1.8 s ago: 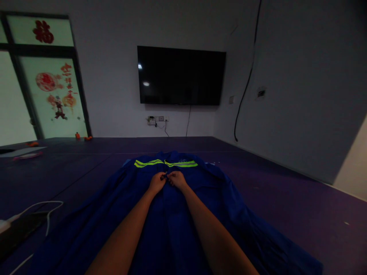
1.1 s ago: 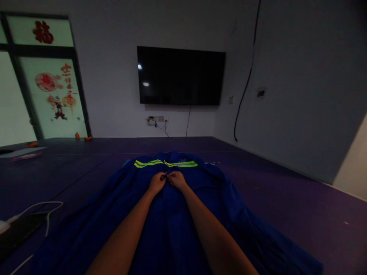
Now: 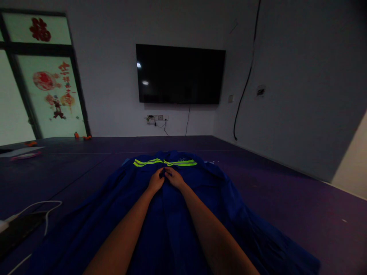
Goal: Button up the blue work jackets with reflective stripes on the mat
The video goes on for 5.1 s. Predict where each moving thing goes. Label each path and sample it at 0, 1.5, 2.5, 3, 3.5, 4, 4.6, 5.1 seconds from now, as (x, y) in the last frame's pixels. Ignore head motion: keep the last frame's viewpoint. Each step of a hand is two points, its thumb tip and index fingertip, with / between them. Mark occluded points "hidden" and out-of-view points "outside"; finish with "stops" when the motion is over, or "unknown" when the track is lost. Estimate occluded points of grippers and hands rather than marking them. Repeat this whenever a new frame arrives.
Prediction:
left hand: (163, 178)/(165, 169) (164, 202)/(166, 187) (166, 203)/(170, 188) (166, 204)/(170, 187) (164, 200)/(168, 185) stops
right hand: (165, 174)/(163, 169) (172, 201)/(168, 195) (172, 199)/(170, 202) (173, 200)/(170, 200) (174, 196)/(171, 199) (172, 196)/(168, 196) (171, 199)/(168, 195) (171, 194)/(167, 194)

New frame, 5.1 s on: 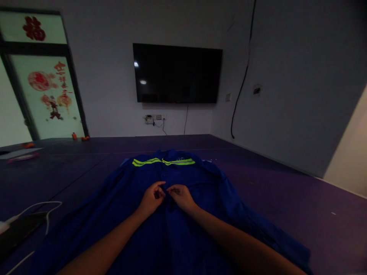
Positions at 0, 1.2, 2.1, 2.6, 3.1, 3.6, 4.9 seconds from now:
right hand: (170, 192)/(166, 192) (170, 199)/(165, 194) stops

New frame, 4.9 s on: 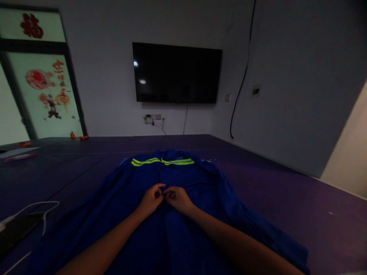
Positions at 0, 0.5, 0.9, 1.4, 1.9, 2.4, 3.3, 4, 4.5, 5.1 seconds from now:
right hand: (168, 200)/(162, 196) (168, 200)/(162, 195) (168, 200)/(162, 196) (167, 199)/(163, 199) (168, 199)/(165, 201) (168, 200)/(165, 201) (169, 201)/(165, 200) (169, 200)/(167, 201) stops

